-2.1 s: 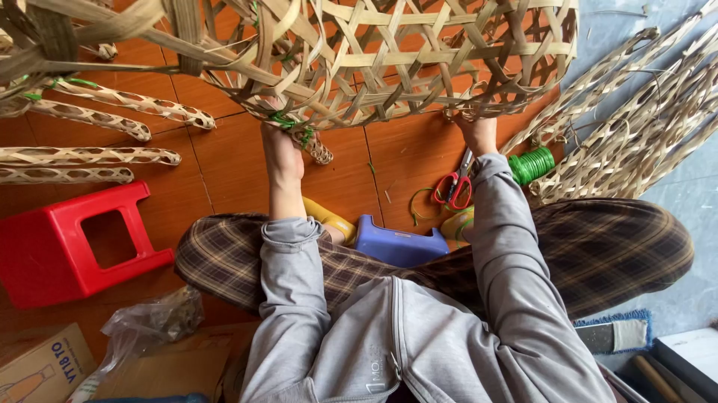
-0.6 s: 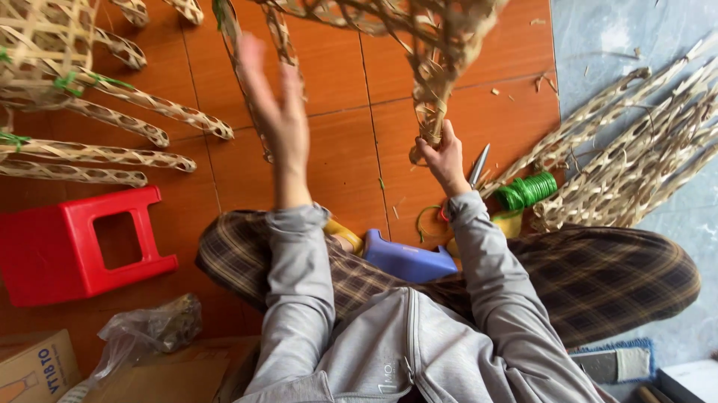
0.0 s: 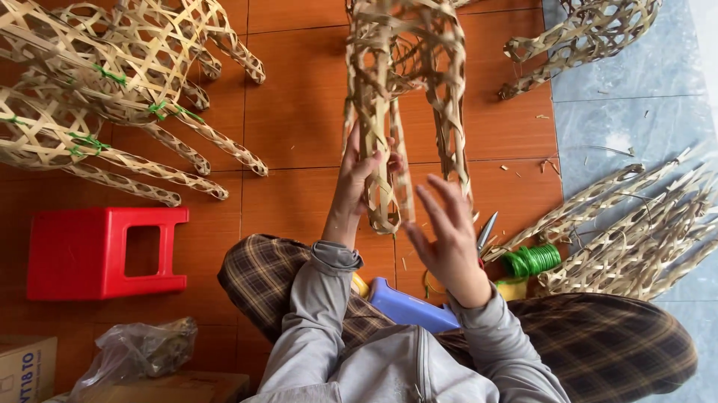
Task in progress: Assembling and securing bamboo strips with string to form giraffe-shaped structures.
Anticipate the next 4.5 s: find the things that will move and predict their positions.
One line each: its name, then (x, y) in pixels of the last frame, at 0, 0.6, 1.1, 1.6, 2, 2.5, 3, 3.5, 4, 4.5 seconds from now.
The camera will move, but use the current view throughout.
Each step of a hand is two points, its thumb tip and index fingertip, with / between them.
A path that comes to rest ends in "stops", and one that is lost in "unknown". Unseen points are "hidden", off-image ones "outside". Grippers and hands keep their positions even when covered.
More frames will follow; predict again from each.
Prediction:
woven bamboo giraffe frame: (404, 73) (405, 78) (395, 73) (393, 103) (394, 110) (415, 167) (405, 85) stops
piece of green string: (427, 282) (427, 282) (427, 282) (427, 282) (427, 282) (427, 282) (463, 243) (481, 194) (445, 231) (467, 224)
left hand: (384, 157)/(369, 112) (384, 164)/(372, 124) (382, 165)/(363, 123) (379, 157)/(361, 119) (381, 162)/(359, 122) (370, 157)/(364, 133) (323, 142)/(313, 124) (448, 194)/(448, 165) (421, 220)/(422, 220) (430, 291)/(427, 289)
right hand: (405, 223)/(422, 185) (444, 191)/(475, 154) (439, 191)/(455, 158) (477, 175)/(449, 156) (472, 179)/(449, 160) (476, 233)/(476, 232) (455, 222)/(457, 221) (493, 195)/(494, 191) (459, 244)/(451, 239) (506, 154)/(475, 154)

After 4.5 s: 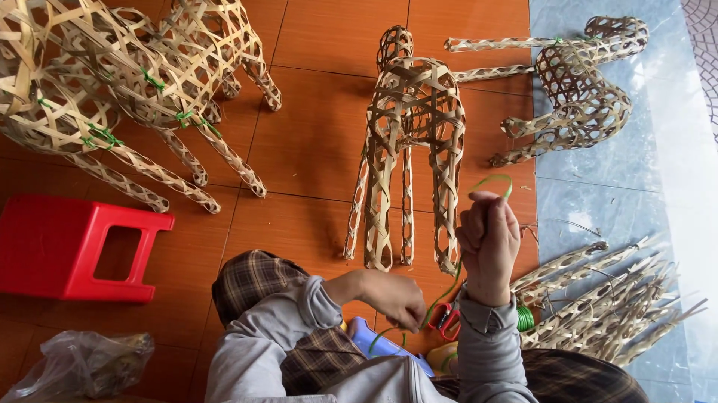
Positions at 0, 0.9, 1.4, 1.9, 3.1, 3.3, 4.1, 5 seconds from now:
woven bamboo giraffe frame: (415, 129) (415, 129) (424, 124) (434, 132) (418, 154) (416, 153) stops
piece of green string: (460, 263) (406, 204) (424, 143) (458, 213) (450, 245) (454, 244) (455, 240) (389, 166)
left hand: (417, 327)/(412, 326) (394, 185)/(400, 180) (387, 129)/(389, 113) (399, 130)/(406, 121) (396, 151)/(385, 162) (384, 154)/(386, 154) (382, 148)/(379, 149) (376, 141)/(389, 118)
right hand: (503, 201)/(476, 198) (416, 234)/(415, 209) (430, 159)/(432, 164) (415, 153)/(418, 149) (400, 178)/(395, 174) (398, 184)/(396, 171) (391, 189)/(396, 163) (398, 167)/(391, 157)

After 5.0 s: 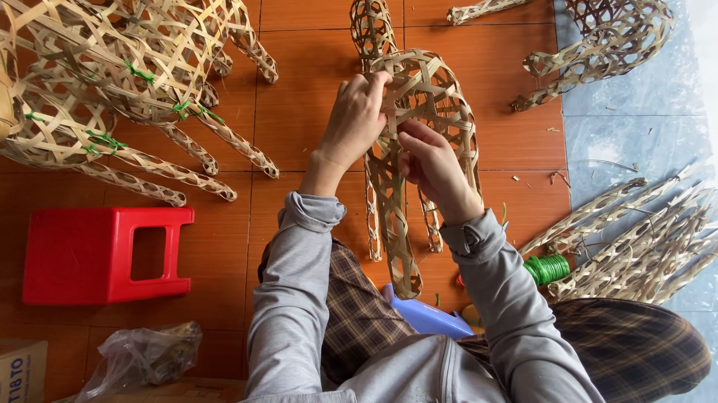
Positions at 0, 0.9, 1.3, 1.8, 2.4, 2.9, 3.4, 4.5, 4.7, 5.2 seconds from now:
woven bamboo giraffe frame: (424, 112) (418, 111) (415, 111) (413, 113) (417, 113) (417, 113) (417, 113) (417, 113) (417, 113) (408, 125)
piece of green string: (395, 137) hidden hidden (400, 152) (386, 122) (422, 123) (431, 96) (377, 153) (363, 151) (354, 156)
left hand: (377, 109)/(389, 81) (378, 119)/(379, 100) (381, 120)/(383, 105) (378, 115)/(378, 98) (349, 84)/(343, 89) (414, 114)/(401, 122) (403, 119)/(399, 118) (385, 118)/(394, 115) (365, 107)/(357, 109) (374, 110)/(370, 127)
right hand: (404, 135)/(396, 124) (419, 100)/(384, 116) (412, 103)/(386, 115) (403, 180)/(414, 141) (412, 155)/(411, 156) (435, 131)/(442, 143) (503, 69)/(487, 8) (397, 125)/(404, 122) (398, 156)/(405, 149) (388, 134)/(386, 139)

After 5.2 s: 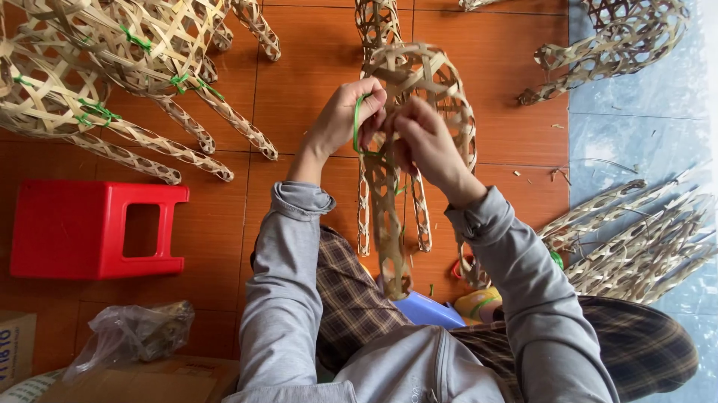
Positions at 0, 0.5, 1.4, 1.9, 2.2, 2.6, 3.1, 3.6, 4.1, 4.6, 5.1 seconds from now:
woven bamboo giraffe frame: (422, 112) (409, 130) (422, 127) (425, 123) (429, 124) (429, 128) (442, 135) (431, 142) (411, 87) (419, 82) (419, 82)
piece of green string: (361, 140) (360, 139) (428, 137) (410, 128) (410, 128) (415, 153) (395, 224) (406, 194) (395, 126) (360, 112) (362, 111)
red-handled scissors: (462, 269) (462, 269) (462, 269) (462, 269) (462, 269) (462, 269) (462, 269) (462, 269) (462, 269) (502, 232) (520, 92)
left hand: (386, 93)/(380, 111) (383, 88)/(376, 105) (395, 127)/(401, 124) (388, 125)/(386, 84) (391, 133)/(390, 88) (387, 123)/(385, 84) (422, 162)/(393, 163) (391, 200)/(364, 151) (389, 144)/(354, 101) (356, 133)/(360, 137) (352, 130)/(364, 134)
right hand: (399, 120)/(396, 124) (386, 174)/(387, 174) (401, 145)/(396, 133) (398, 139)/(394, 133) (400, 130)/(397, 128) (402, 150)/(403, 149) (393, 247)/(384, 217) (451, 269)/(475, 227) (462, 230)/(465, 244) (490, 210)/(485, 213) (454, 120)/(476, 74)

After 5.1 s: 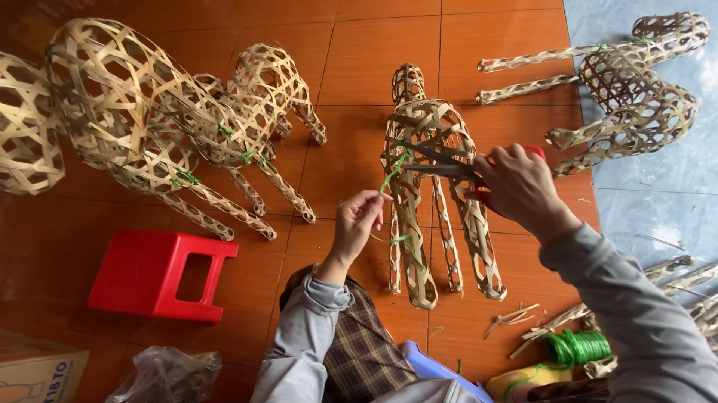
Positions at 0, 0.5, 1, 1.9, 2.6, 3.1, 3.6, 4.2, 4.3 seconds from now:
woven bamboo giraffe frame: (432, 157) (432, 157) (432, 157) (416, 161) (416, 162) (426, 165) stops
piece of green string: (387, 185) (432, 226) (426, 277) (521, 260) (516, 303) (521, 307) (517, 305) (510, 298) (510, 298)
red-handled scissors: (466, 170) (466, 134) (487, 324) stops
left hand: (377, 199)/(388, 203) (421, 232)/(429, 234) (423, 259)/(425, 270) (407, 219)/(381, 191) (415, 247)/(400, 213) (410, 249)/(400, 216) (414, 248)/(409, 226) (400, 248)/(393, 206) (400, 249)/(394, 206)
right hand: (466, 195)/(482, 158) (462, 170)/(476, 156) (509, 306)/(528, 318) (521, 260)/(507, 259) (467, 272)/(484, 255) (476, 271)/(490, 255) (469, 274)/(485, 255) (459, 294)/(460, 291) (461, 293)/(460, 290)

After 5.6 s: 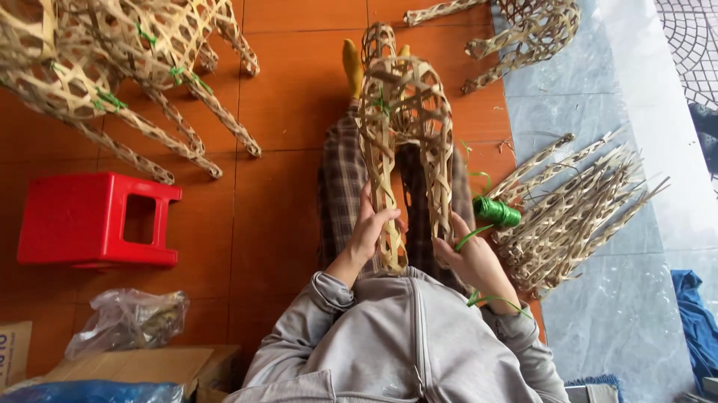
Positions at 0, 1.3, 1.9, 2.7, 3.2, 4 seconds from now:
woven bamboo giraffe frame: (406, 123) (394, 112) (399, 160) (396, 157) (404, 128) (407, 122)
piece of green string: (473, 237) (435, 220) hidden hidden (495, 130) (490, 151)
left hand: (395, 213)/(378, 173) (362, 162)/(349, 114) (369, 114)/(377, 123) (379, 107)/(378, 113) (352, 93)/(357, 84) (388, 168)/(360, 109)
right hand: (437, 244)/(453, 213) (402, 189)/(415, 163) (430, 166)/(432, 153) (438, 159)/(436, 147) (478, 126)/(472, 114) (437, 94)/(435, 72)

